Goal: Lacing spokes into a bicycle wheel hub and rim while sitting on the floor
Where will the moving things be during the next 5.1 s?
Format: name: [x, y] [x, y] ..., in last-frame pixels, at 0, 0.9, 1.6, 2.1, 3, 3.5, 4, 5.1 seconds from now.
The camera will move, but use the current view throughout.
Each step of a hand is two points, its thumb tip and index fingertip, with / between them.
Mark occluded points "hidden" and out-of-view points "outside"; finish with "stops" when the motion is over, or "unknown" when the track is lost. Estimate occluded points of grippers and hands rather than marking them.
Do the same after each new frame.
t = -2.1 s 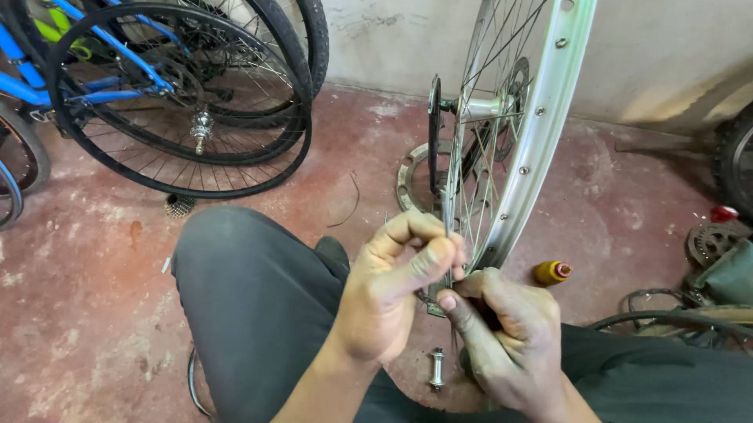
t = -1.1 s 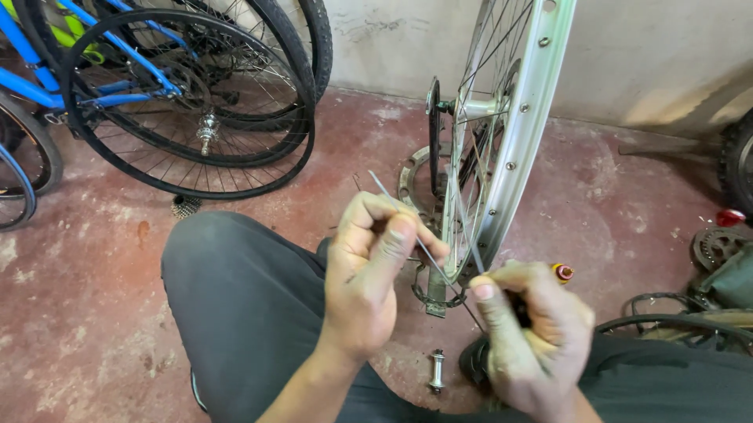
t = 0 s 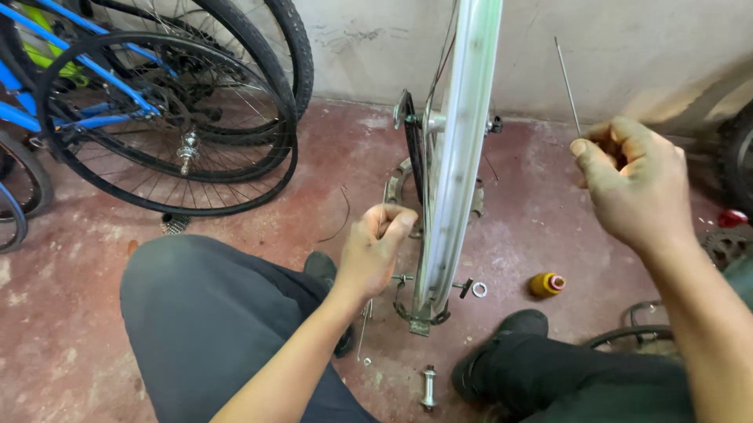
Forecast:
silver bicycle wheel: [459, 122] [441, 132] [435, 134] [433, 135] [436, 130] [440, 131] [435, 128] [406, 132]
thin metal spoke: [580, 137] [587, 145] [554, 185] [553, 189] stops
thin metal spoke: [371, 288] [365, 327] hidden hidden hidden hidden hidden hidden
left hand: [406, 221]/[413, 222] [405, 254]/[417, 252] [413, 248]/[419, 226] [423, 239]/[430, 221] [405, 249]/[416, 242] [413, 245]/[409, 216] [410, 239]/[408, 215] [346, 251]/[349, 243]
right hand: [584, 150]/[586, 155] [602, 159]/[595, 159] [575, 198]/[569, 198] [573, 204]/[567, 203] [576, 208]/[570, 209] [575, 211]/[571, 212] [576, 208]/[574, 209] [579, 206]/[574, 205]

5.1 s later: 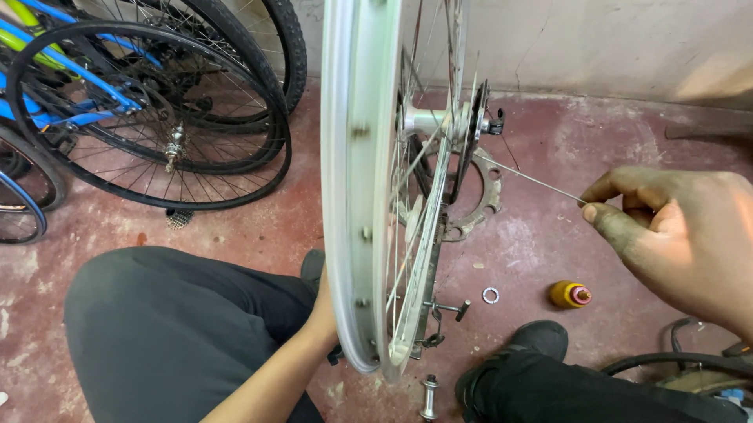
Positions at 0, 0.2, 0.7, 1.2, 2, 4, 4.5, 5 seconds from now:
silver bicycle wheel: [412, 120] [411, 122] [413, 119] [419, 122] [436, 124] [458, 122] stops
thin metal spoke: [576, 199] [575, 199] [577, 199] [578, 197] [574, 198] hidden hidden outside
thin metal spoke: hidden hidden hidden hidden [361, 326] [361, 277] [358, 271] [360, 268]
left hand: [350, 251]/[354, 242] [350, 254]/[355, 245] [351, 259]/[357, 252] [389, 261]/[400, 252] [400, 255]/[417, 241] [414, 265]/[422, 263] [414, 266]/[421, 270] [410, 260]/[425, 269]

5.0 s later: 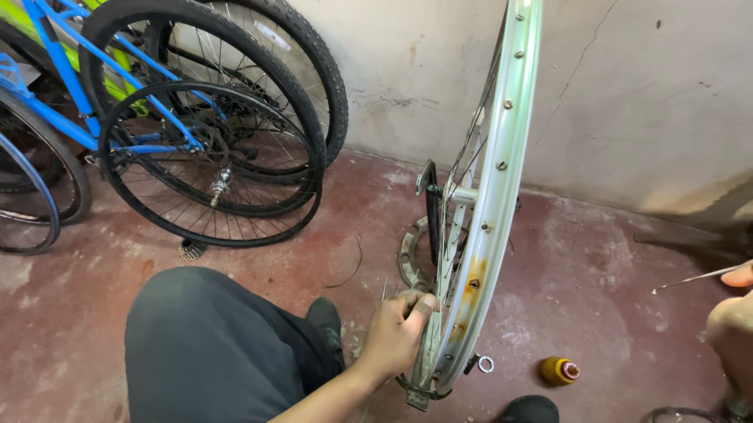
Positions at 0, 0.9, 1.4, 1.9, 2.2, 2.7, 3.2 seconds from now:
thin metal spoke: [720, 271] [641, 231] [637, 234] [633, 233] [630, 234] [626, 239] [622, 243]
left hand: [429, 302]/[438, 312] [418, 288]/[425, 296] [410, 284]/[420, 288] [426, 291]/[427, 291] [431, 297]/[429, 290] [435, 306]/[441, 317] [437, 314]/[438, 316]
right hand: [747, 308]/[729, 296] [624, 240]/[646, 248] [620, 242]/[641, 255] [618, 240]/[638, 254] [617, 241]/[638, 253] [613, 248]/[630, 253] [610, 251]/[629, 256]

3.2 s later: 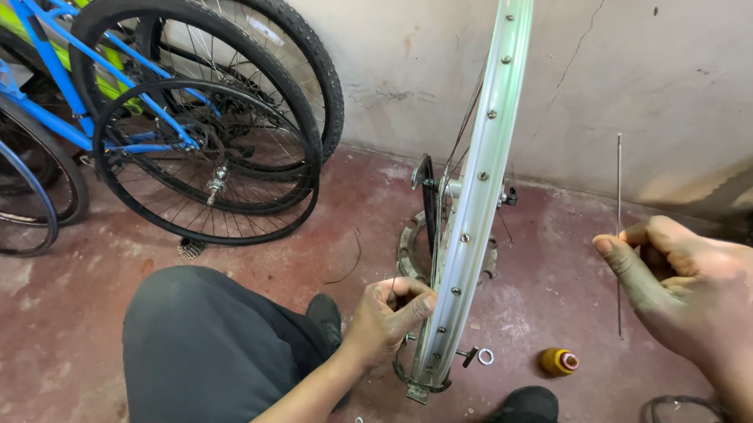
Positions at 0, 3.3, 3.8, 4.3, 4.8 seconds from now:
silver bicycle wheel: [468, 190] [509, 198] [501, 203] [499, 204] [494, 203]
left hand: [435, 306]/[435, 308] [448, 279]/[454, 277] [444, 277]/[449, 285] [449, 278]/[450, 290] [451, 276]/[454, 289]
right hand: [607, 242]/[626, 247] [661, 263]/[657, 283] [670, 294]/[662, 305] unknown

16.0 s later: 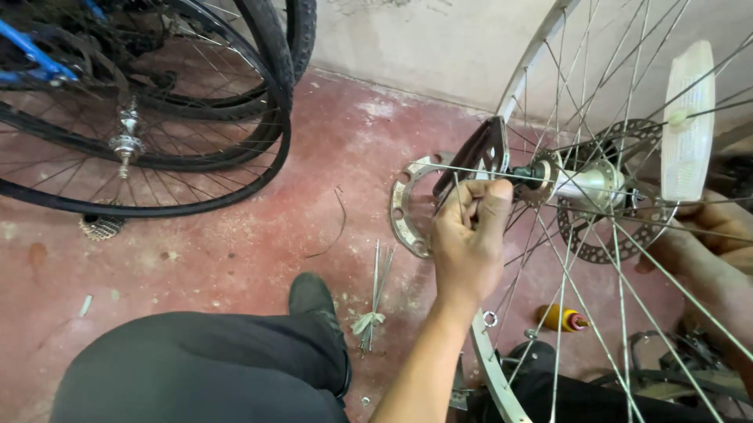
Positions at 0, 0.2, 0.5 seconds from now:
thin metal spoke: [518, 177] [506, 172] [480, 159]
thin metal spoke: [460, 206] [449, 196] [427, 193]
left hand: [506, 196]/[507, 198] [490, 180]/[484, 179] [470, 170]/[475, 164]

